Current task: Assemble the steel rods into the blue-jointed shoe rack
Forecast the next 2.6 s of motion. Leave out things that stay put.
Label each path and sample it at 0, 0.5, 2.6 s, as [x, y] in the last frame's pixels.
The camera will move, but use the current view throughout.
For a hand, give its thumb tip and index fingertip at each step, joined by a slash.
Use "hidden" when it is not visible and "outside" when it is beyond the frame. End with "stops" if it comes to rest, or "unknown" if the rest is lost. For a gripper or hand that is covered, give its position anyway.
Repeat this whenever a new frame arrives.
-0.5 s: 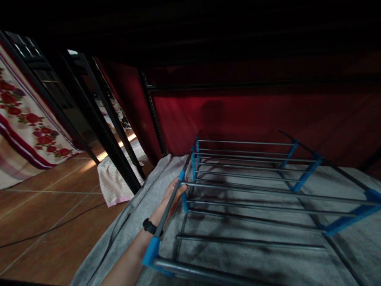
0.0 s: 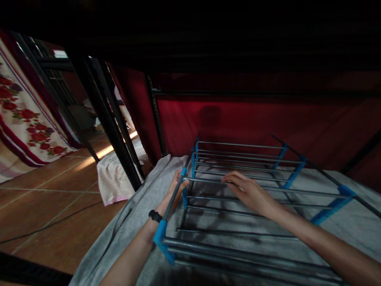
right hand: [231, 187]/[222, 185] [192, 181]/[187, 181] [191, 181]/[189, 183]

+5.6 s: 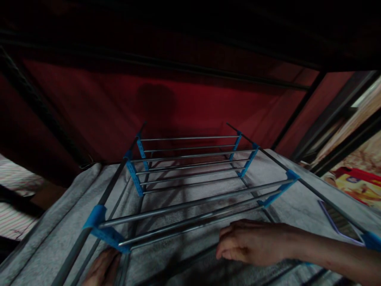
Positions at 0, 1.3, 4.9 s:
steel shoe rack with blue joints: [199, 199] [213, 219] [217, 216]
right hand: [227, 257]/[216, 264] [214, 244]/[203, 240] [138, 235]/[145, 231]

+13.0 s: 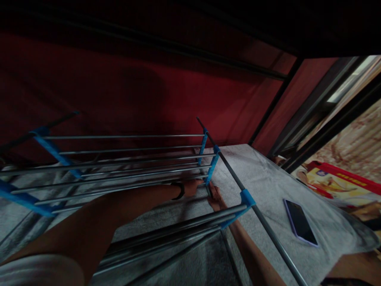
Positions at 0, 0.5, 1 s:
left hand: [198, 190]/[206, 185] [207, 190]/[206, 186] [200, 185]/[203, 187]

